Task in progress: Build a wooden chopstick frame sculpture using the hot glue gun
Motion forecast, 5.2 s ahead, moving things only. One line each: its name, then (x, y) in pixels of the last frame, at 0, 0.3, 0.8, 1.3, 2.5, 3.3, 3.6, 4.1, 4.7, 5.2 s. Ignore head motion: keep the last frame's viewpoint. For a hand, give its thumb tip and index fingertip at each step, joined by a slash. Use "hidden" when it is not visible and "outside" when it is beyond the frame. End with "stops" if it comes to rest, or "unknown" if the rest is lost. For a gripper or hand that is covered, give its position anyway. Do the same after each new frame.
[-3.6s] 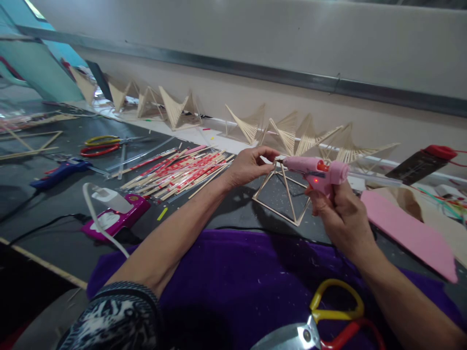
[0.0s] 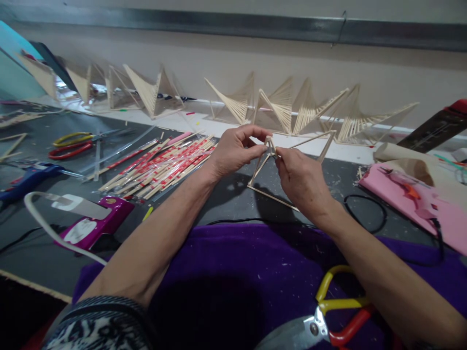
left hand: (269, 149)/(272, 140) (268, 148)/(271, 139) (267, 149)/(270, 139) (268, 149)/(271, 140) (267, 145)/(271, 139) (266, 146)/(271, 140) (266, 145)/(272, 141) (268, 148)/(271, 133) (270, 139)/(275, 135) (268, 138)/(273, 132)
right hand: (280, 160)/(273, 156) (279, 160)/(272, 157) (279, 161)/(272, 157) (279, 161)/(273, 159) (279, 161)/(273, 158) (280, 161)/(273, 158) (280, 162)/(273, 158) (280, 162)/(278, 152) (332, 137)/(321, 131) (340, 136)/(325, 131)

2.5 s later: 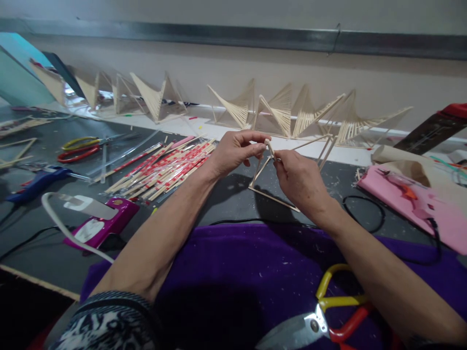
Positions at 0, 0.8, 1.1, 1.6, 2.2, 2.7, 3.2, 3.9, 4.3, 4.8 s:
left hand: (268, 148)/(271, 142) (266, 148)/(271, 143) (266, 148)/(272, 144) (268, 150)/(271, 137) (270, 142)/(275, 138) (269, 141)/(273, 135) (266, 135)/(269, 135) (257, 130)/(249, 134) (270, 116)/(254, 150) (328, 163)/(345, 150)
right hand: (279, 163)/(273, 160) (280, 163)/(273, 160) (280, 164)/(273, 160) (279, 163)/(278, 154) (327, 140)/(317, 134) (334, 139)/(321, 134) (329, 142)/(320, 137) (348, 136)/(331, 134) (415, 107)/(387, 109) (403, 117)/(383, 122)

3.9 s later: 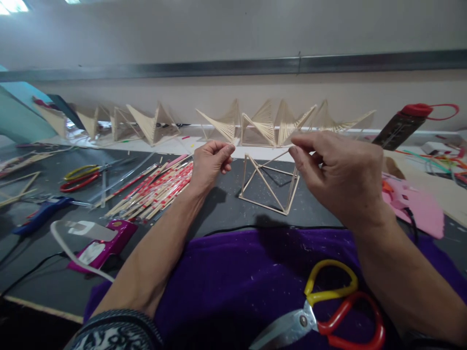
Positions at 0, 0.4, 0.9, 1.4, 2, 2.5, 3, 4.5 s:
pink hot glue gun: (393, 190) (393, 190) (393, 190) (393, 190) (394, 182) (418, 160) (417, 151) (362, 146)
left hand: (236, 147)/(231, 151) (240, 139)/(233, 166) (289, 172)/(300, 161) unknown
right hand: (299, 150)/(290, 148) (339, 125)/(326, 126) (352, 126)/(339, 131) (412, 141)/(403, 148) (396, 187)/(402, 194) (423, 167)/(413, 172) (418, 173)/(412, 163) (361, 166)/(351, 161)

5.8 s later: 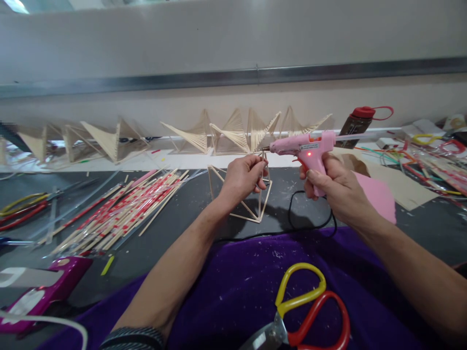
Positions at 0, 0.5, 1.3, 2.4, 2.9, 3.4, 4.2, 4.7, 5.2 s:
pink hot glue gun: (309, 150) (310, 152) (310, 152) (324, 150) (366, 165) (369, 170) (363, 179) (360, 184) (360, 184)
right hand: (308, 171)/(305, 173) (309, 169)/(304, 165) (309, 170)/(304, 168) (320, 162)/(317, 160) (362, 173)/(362, 176) (373, 179)/(366, 178) (307, 169)/(300, 169) (265, 155)/(262, 156) (266, 156)/(262, 159)

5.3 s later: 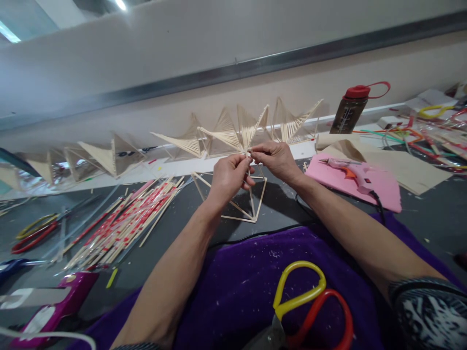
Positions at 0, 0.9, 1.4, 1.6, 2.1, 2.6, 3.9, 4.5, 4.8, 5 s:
right hand: (253, 155)/(250, 160) (255, 153)/(248, 154) (254, 153)/(248, 155) (254, 153)/(248, 155) (254, 152)/(248, 156) (254, 152)/(249, 156) (253, 152)/(247, 154) (254, 153)/(248, 155) (255, 144)/(254, 157) (251, 145)/(252, 156)

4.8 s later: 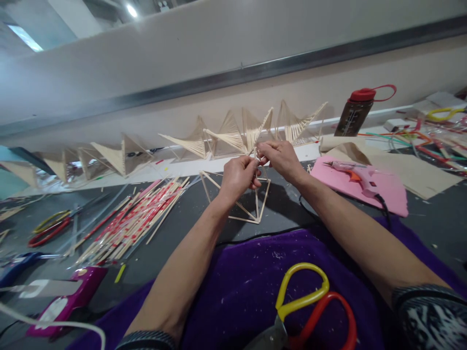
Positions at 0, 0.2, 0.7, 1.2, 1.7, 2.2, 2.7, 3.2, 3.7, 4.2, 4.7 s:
right hand: (259, 146)/(258, 159) (256, 147)/(257, 158) (259, 151)/(255, 157) (256, 157)/(249, 159) (255, 156)/(248, 156) (255, 157)/(248, 157) (255, 157)/(249, 159) (255, 148)/(247, 145) (253, 146)/(247, 147) (253, 145)/(248, 147) (253, 146)/(250, 149)

